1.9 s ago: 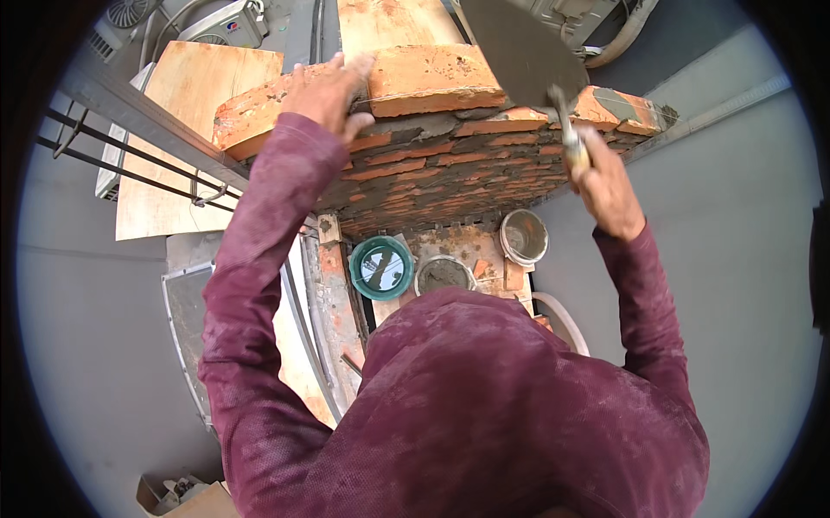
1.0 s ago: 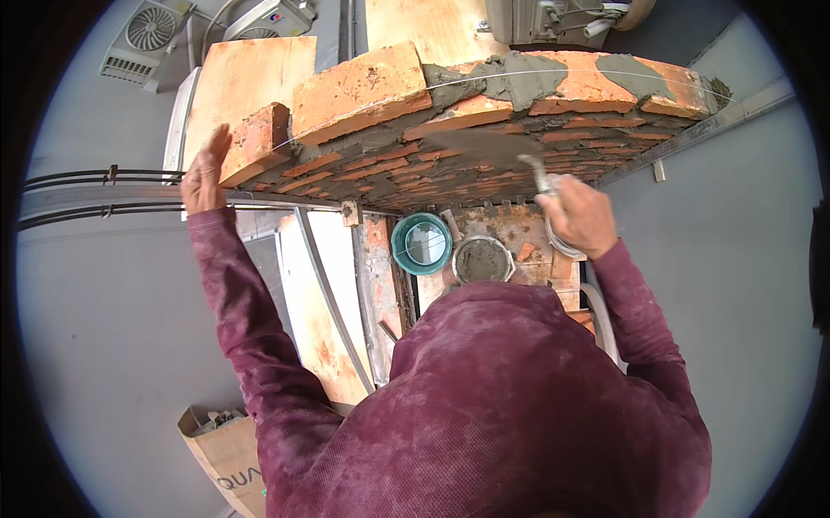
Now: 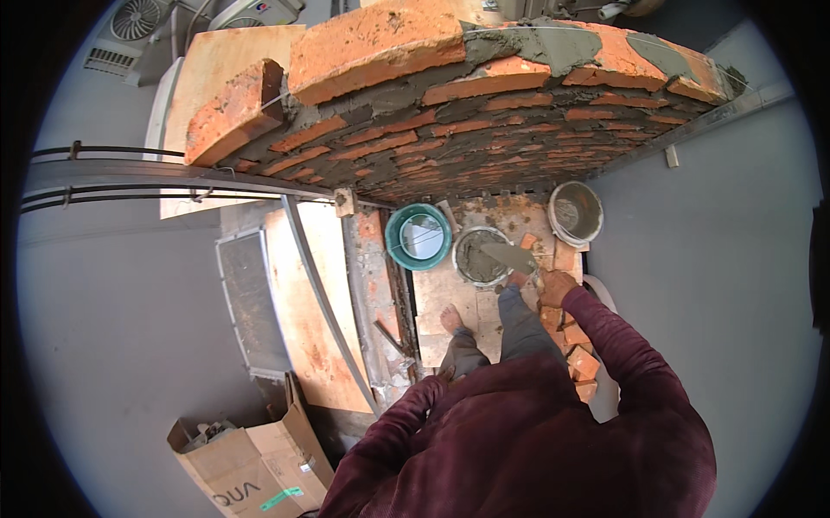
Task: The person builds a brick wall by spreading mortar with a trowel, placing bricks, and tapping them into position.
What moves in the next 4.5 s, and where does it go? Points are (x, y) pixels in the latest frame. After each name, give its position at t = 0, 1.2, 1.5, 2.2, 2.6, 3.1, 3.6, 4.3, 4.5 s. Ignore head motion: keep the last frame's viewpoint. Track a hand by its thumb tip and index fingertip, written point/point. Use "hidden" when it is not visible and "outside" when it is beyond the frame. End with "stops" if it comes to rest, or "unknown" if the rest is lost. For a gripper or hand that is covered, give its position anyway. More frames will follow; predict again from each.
steel trowel with pale handle: (521, 263) (502, 257) (507, 262) (489, 263) (509, 267) (490, 281) (496, 278) (629, 200) (647, 36)
left hand: (463, 376)/(458, 371) (488, 402)/(480, 393) (481, 400)/(475, 391) (472, 396)/(467, 386) (473, 397)/(467, 388) (466, 399)/(461, 390) (457, 391)/(455, 381) (415, 347)/(414, 344) (408, 346)/(409, 344)
right hand: (539, 293)/(544, 275) (510, 275)/(511, 266) (512, 280)/(516, 273) (498, 279)/(501, 280) (517, 292)/(521, 279) (484, 292)/(492, 282) (494, 288)/(500, 271) (677, 282)/(670, 251) (727, 131)/(705, 93)

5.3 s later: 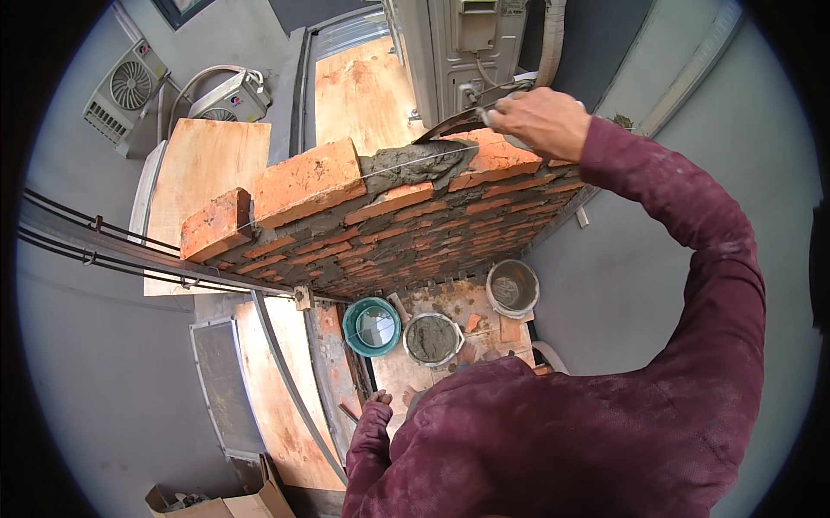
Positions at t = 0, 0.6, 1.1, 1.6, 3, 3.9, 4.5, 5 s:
steel trowel with pale handle: (467, 119) (439, 221) (443, 249) (458, 330) (450, 347) (433, 358) (455, 369) (531, 136)
left hand: (390, 395)/(385, 392) (364, 412)/(360, 407) (359, 441)/(358, 437) (407, 465)/(402, 457) (439, 462)/(430, 452) (424, 463)/(416, 452) (408, 449)/(398, 435) (363, 424)/(354, 416)
right hand: (513, 122)/(508, 116) (453, 253)/(449, 264) (444, 289)/(454, 286) (467, 359)/(477, 347) (457, 362)/(461, 354) (430, 369)/(435, 360) (480, 397)/(472, 386) (602, 187)/(586, 163)

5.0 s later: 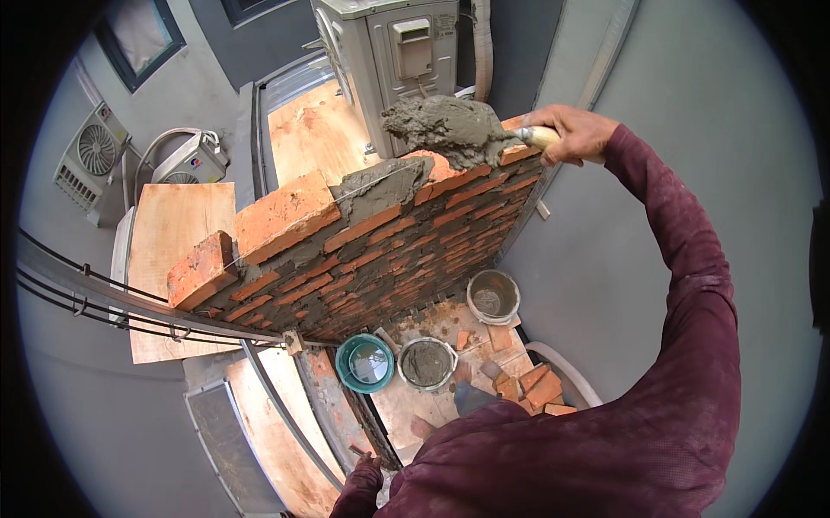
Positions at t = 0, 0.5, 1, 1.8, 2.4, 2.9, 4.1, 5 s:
steel trowel with pale handle: (480, 136) (431, 122) (545, 170) (405, 255) (365, 275) (476, 398) (490, 477) (597, 410)
orange clay brick: hidden hidden hidden hidden hidden (526, 450) (504, 458) (549, 403)
left hand: (379, 458)/(367, 451) (396, 447)/(388, 445) (396, 442)/(390, 440) (334, 450)/(332, 445) (347, 434)/(346, 428) (355, 447)/(355, 437) (420, 444)/(419, 438) (566, 429)/(551, 364)
right hand: (549, 164)/(532, 148) (474, 119)/(466, 115) (583, 208)/(579, 196) (410, 294)/(409, 301) (367, 316)/(369, 322) (453, 423)/(465, 419) (500, 458)/(492, 460) (584, 424)/(581, 416)

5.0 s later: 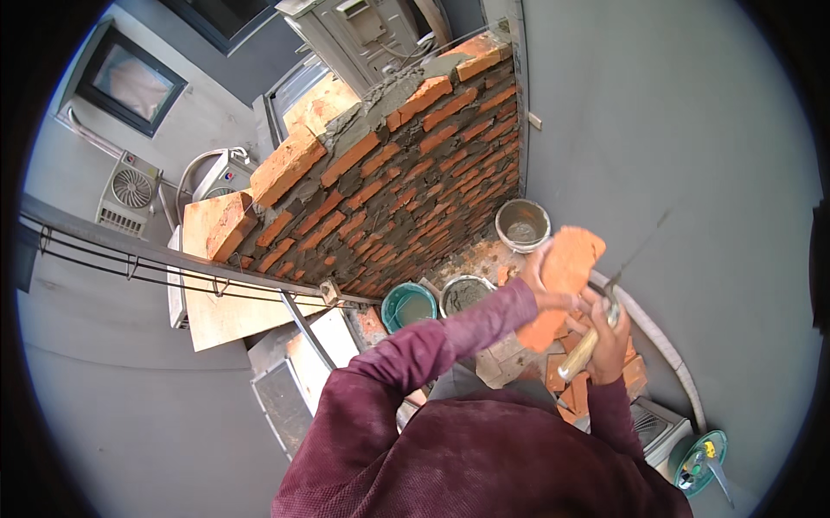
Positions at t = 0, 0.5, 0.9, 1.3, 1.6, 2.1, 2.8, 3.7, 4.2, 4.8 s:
steel trowel with pale handle: (615, 285) (568, 278) (570, 270) (531, 226) (523, 214) (399, 44) (358, 56) (341, 54) (355, 67) (410, 157)
orange clay brick: (562, 285) (359, 63) (374, 94) (383, 93) (390, 89) (381, 92) (388, 97) (391, 93) (386, 102) (382, 91)
left hand: (577, 305)/(555, 241) (367, 74)/(359, 31) (383, 103)/(380, 65) (394, 104)/(384, 69) (398, 110)/(389, 66) (360, 108)/(357, 86) (368, 103)/(366, 81) (357, 103)/(367, 94) (356, 104)/(368, 96) (344, 85)/(362, 86)
right hand: (601, 301)/(599, 295) (551, 300)/(554, 300) (555, 290)/(557, 295) (523, 257)/(529, 260) (514, 254)/(523, 243) (429, 85)/(432, 61) (376, 62)/(387, 55) (354, 66)/(359, 48) (363, 72)/(375, 62) (412, 180)/(402, 188)

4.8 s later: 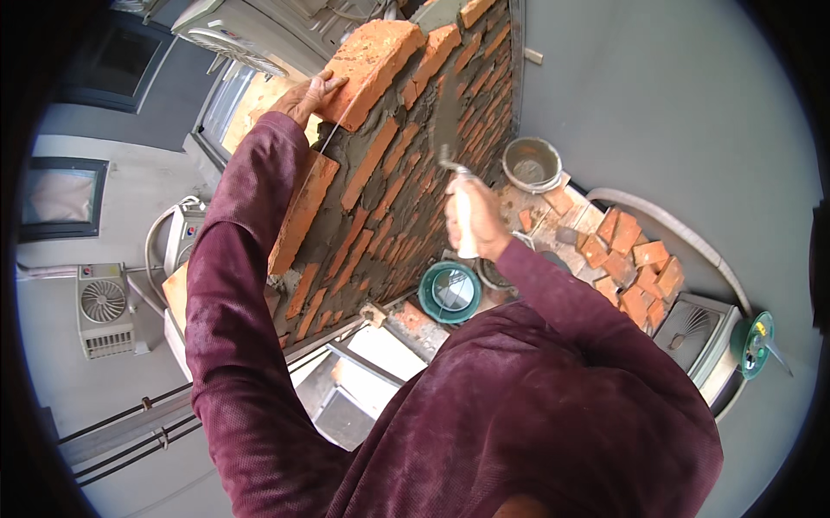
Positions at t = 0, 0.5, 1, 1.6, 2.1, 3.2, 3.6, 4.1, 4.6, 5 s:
steel trowel with pale handle: (447, 145) (370, 251) (492, 236) (555, 259) (520, 256) (511, 257) (514, 261) (527, 252) (519, 270) (522, 273)
left hand: (315, 76)/(333, 72) (308, 66)/(334, 78) (336, 100)/(326, 72) (567, 372)/(544, 355) (550, 379)/(536, 367) (558, 376)/(549, 369) (554, 377)/(545, 369) (550, 377)/(543, 369) stops
right hand: (465, 175)/(451, 188) (389, 293)/(389, 293) (505, 266)/(508, 267) (577, 277)/(572, 271) (528, 265)/(527, 259) (525, 268)/(522, 261) (528, 272)/(534, 270) (540, 263)/(543, 258) (521, 283)/(522, 279) (526, 285)/(525, 275)

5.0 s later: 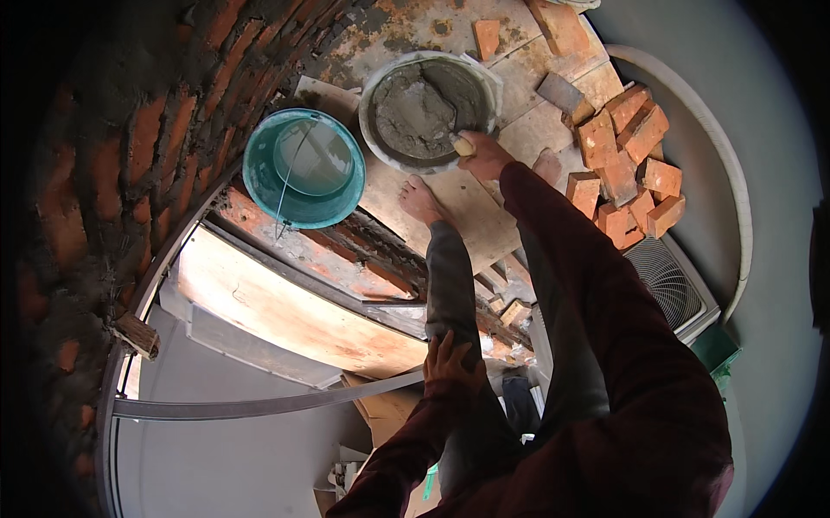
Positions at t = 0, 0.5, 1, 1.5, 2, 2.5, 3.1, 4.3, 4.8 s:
steel trowel with pale handle: (454, 135) (466, 139) hidden hidden hidden hidden hidden (460, 93) (453, 131)
left hand: (480, 366)/(467, 347) (460, 355)/(446, 333) (397, 349)/(381, 325) (393, 331)/(379, 317) (385, 293)/(385, 290) (369, 304)/(368, 289) (329, 329)/(321, 307) (517, 359)/(486, 332) (513, 361)/(488, 335)
right hand: (459, 162)/(457, 139) (508, 196)/(497, 171) unknown

